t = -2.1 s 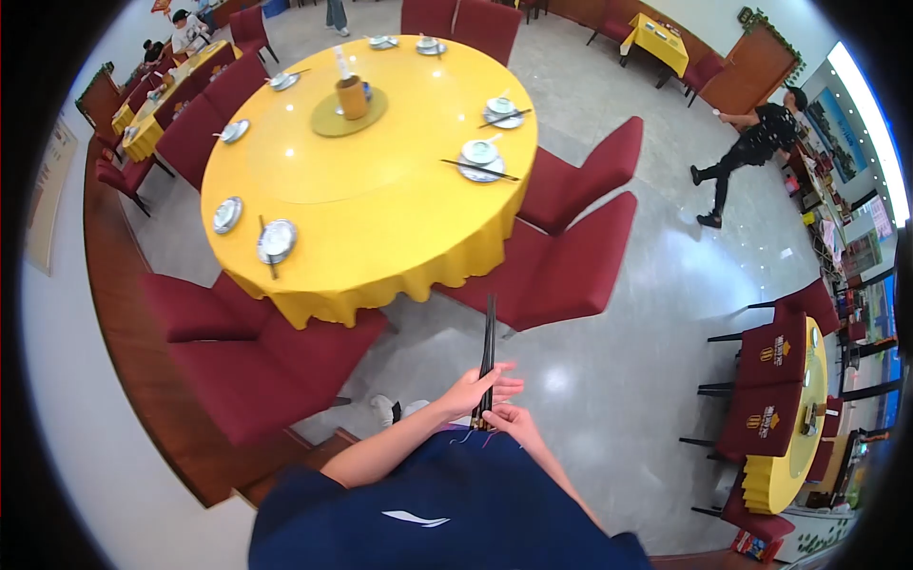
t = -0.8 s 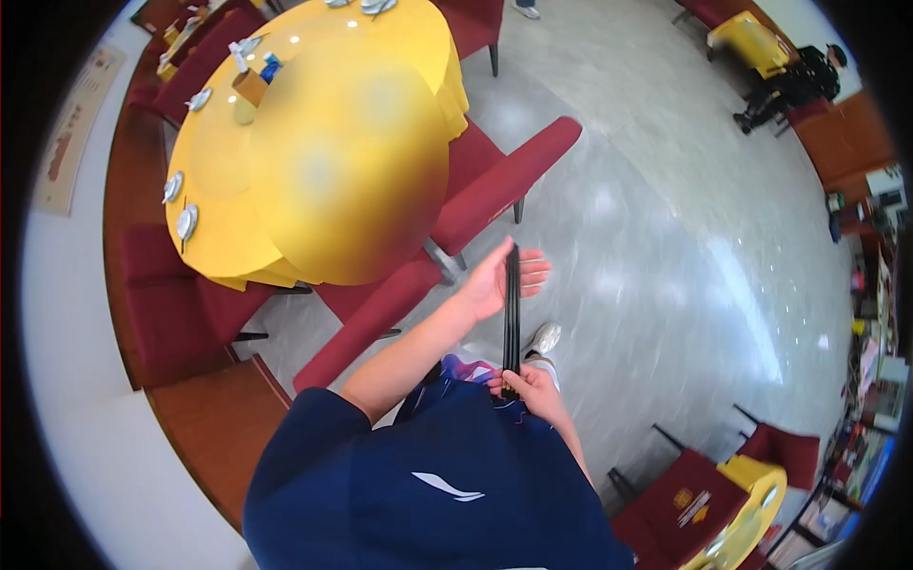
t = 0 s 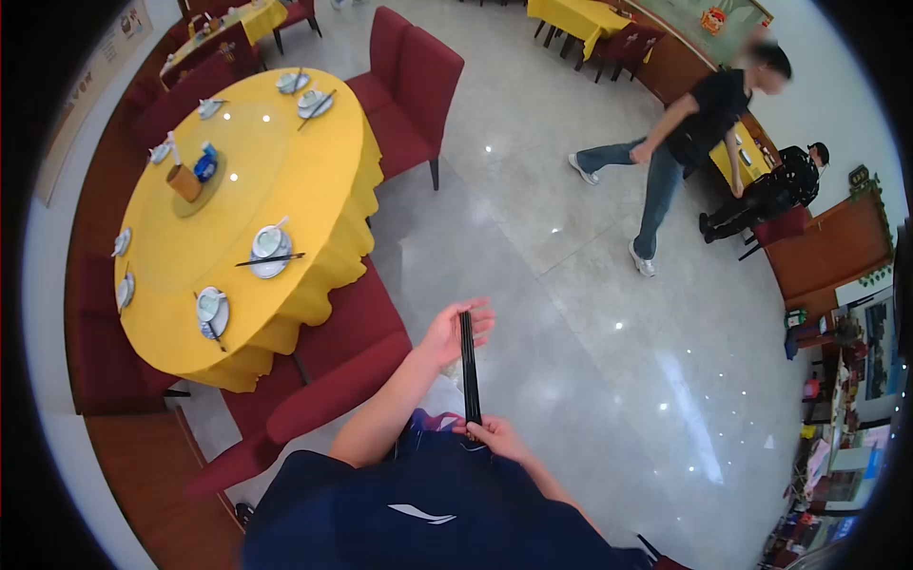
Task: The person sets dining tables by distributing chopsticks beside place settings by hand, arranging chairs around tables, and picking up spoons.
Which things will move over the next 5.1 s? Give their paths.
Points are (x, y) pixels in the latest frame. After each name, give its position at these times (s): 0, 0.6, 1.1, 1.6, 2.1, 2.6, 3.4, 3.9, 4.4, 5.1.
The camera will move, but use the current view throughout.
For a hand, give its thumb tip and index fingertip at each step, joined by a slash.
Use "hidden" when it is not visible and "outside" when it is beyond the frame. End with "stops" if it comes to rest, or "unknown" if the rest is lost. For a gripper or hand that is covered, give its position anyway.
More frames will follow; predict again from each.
pair of black chopsticks: (471, 373) (513, 198) (533, 106) (511, 45) (470, 13) (438, 3) outside (314, 7) (256, 22) (200, 49)
pair of black chopsticks: (468, 373) (514, 191) (535, 100) (510, 35) (471, 8) outside outside (314, 1) (257, 19) (202, 45)
left hand: (465, 307)/(487, 300) (495, 147)/(509, 147) (531, 77)/(536, 83) (516, 28)/(520, 31) (476, 2)/(477, 5) outside outside (311, 0)/(311, 2) (254, 19)/(255, 19) (198, 46)/(199, 47)
right hand: (469, 426)/(458, 426) (530, 231)/(521, 239) (548, 126)/(542, 132) (523, 49)/(518, 54) (495, 14)/(492, 19) outside/(459, 2) outside outside (264, 12)/(264, 15) (204, 43)/(206, 44)

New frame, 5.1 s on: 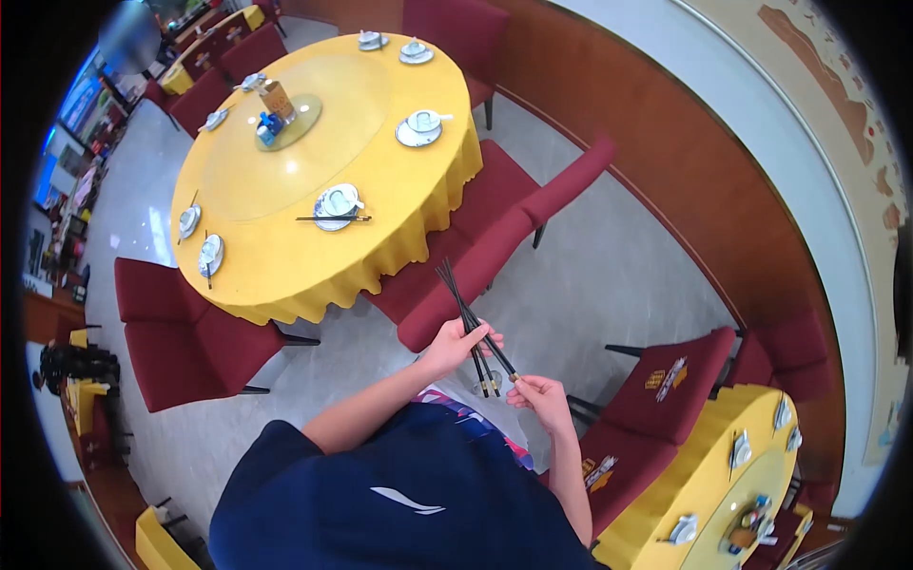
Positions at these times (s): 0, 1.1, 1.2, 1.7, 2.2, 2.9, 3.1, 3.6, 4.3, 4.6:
pair of black chopsticks: (478, 326) (423, 144) (417, 138) stops
pair of black chopsticks: (472, 335) (397, 290) (416, 299) (540, 243) (592, 180) (596, 86) (583, 64) (527, 49) (460, 38) (423, 52)
left hand: (484, 326)/(492, 331) (385, 259)/(389, 259) (402, 263)/(400, 265) (525, 212)/(511, 222) (588, 168)/(571, 168) (591, 73)/(584, 73) (582, 50)/(574, 51) (522, 40)/(517, 40) (456, 28)/(451, 35) (465, 49)/(462, 60)
right hand: (520, 381)/(512, 379) (456, 144)/(457, 149) (450, 138)/(451, 144) (450, 128)/(453, 135) (605, 144)/(605, 153) (617, 79)/(616, 85) (604, 57)/(602, 63) (553, 43)/(553, 49) (482, 29)/(485, 32) (441, 41)/(444, 44)

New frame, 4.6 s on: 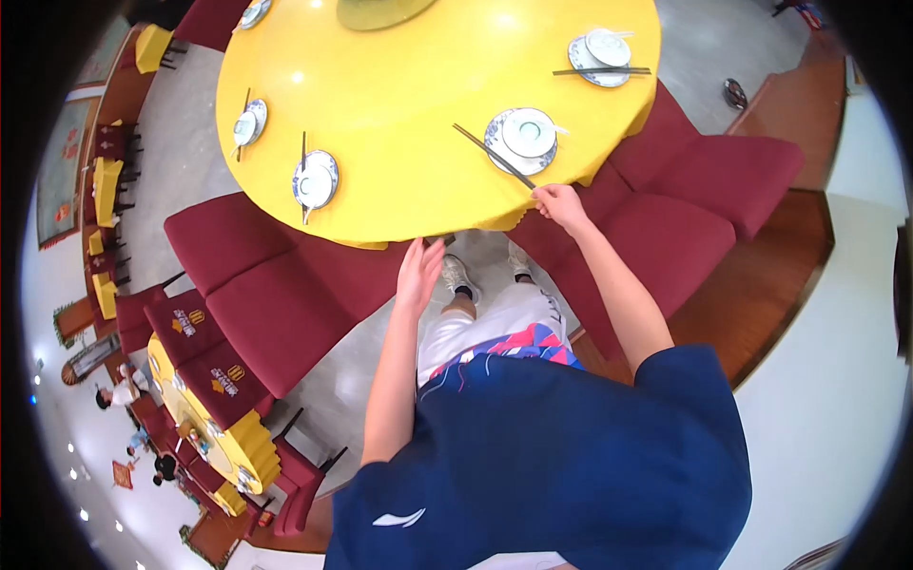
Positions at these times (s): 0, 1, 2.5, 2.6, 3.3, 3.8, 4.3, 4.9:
left hand: (418, 248)/(424, 238) (384, 408)/(390, 400) (257, 414)/(262, 414) (236, 387)/(240, 387) (169, 296)/(172, 296) (114, 242)/(118, 241) (104, 203)/(109, 200) (107, 165)/(109, 165)
right hand: (535, 193)/(532, 200) (568, 251)/(570, 249) (213, 327)/(219, 328) (232, 326)/(236, 330) (202, 221)/(205, 222) (164, 169)/(169, 170) (180, 136)/(183, 138) (134, 105)/(137, 105)

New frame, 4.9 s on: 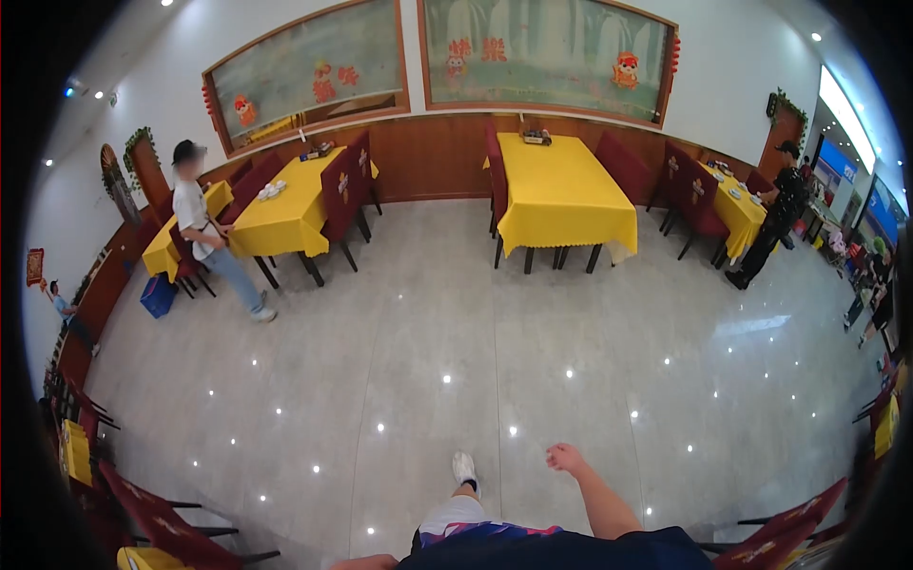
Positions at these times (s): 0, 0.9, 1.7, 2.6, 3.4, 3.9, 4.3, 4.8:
maroon covered chair: (492, 154) (492, 154) (492, 154) (498, 166) (486, 176) (461, 173) (453, 170) (453, 165)
left hand: outside (388, 269)/(388, 276) (393, 162)/(393, 167) (476, 118)/(484, 111) (476, 121)/(478, 121) (451, 121)/(454, 121) (442, 121)/(447, 121) (437, 127)/(446, 126)
right hand: (550, 450)/(547, 452) (512, 312)/(510, 310) (470, 208)/(470, 213) (486, 128)/(494, 122) (477, 133)/(481, 132) (447, 133)/(453, 132) (439, 131)/(447, 129) (455, 138)/(466, 132)

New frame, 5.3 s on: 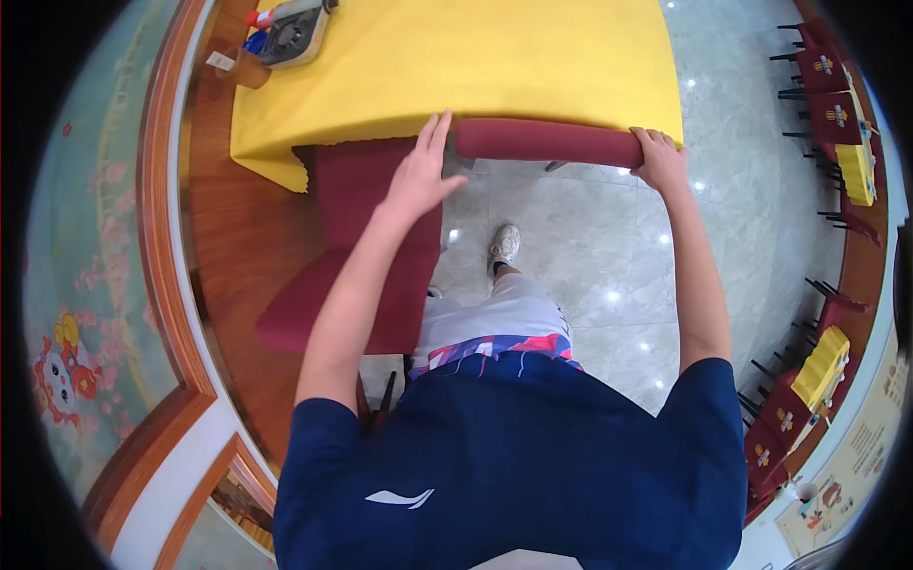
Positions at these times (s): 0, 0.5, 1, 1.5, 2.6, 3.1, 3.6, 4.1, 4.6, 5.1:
maroon covered chair: (549, 142) (545, 159) (523, 260) (523, 279) (550, 255) stops
left hand: (461, 178)/(448, 114) (478, 175)/(482, 145) (455, 324)/(464, 299) (464, 360)/(471, 334) (694, 232)/(682, 246) (710, 85)/(696, 68) (702, 58)/(682, 52) outside outside outside
right hand: (642, 168)/(638, 124) (645, 180)/(638, 164) (621, 320)/(613, 294) (612, 347)/(609, 322) (741, 244)/(734, 235) (774, 195)/(770, 198) (769, 80)/(766, 84) outside outside outside

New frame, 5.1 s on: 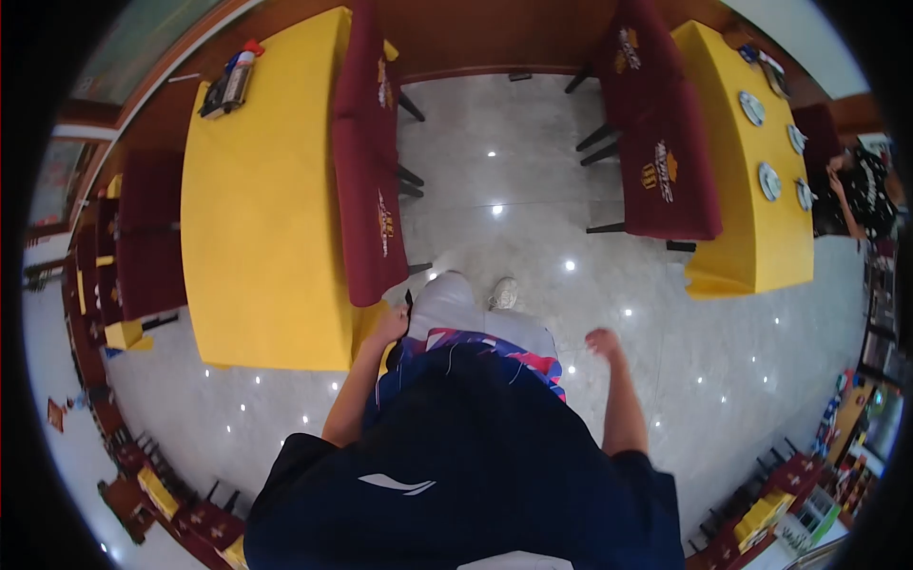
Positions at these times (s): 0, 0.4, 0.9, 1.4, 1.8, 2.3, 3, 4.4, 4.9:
maroon covered chair: (368, 71) (368, 71) (365, 65) (363, 76) (397, 67) (459, 64) (480, 44) (467, 68) (467, 68)
maroon covered chair: (371, 211) (371, 211) (371, 211) (371, 211) (371, 211) (371, 211) (371, 211) (369, 218) (439, 199)
left hand: (403, 314)/(407, 309) (413, 159)/(412, 150) (354, 91)/(324, 85) (349, 85)/(328, 77) (392, 73)/(377, 67) (492, 68)/(471, 57) (525, 36)/(498, 16) (374, 271)/(348, 275) (465, 254)/(436, 253)
right hand: (587, 337)/(583, 338) (536, 120)/(534, 119) (394, 5)/outside (363, 1)/(350, 7) outside outside outside (364, 140)/(343, 145) (445, 107)/(431, 115)

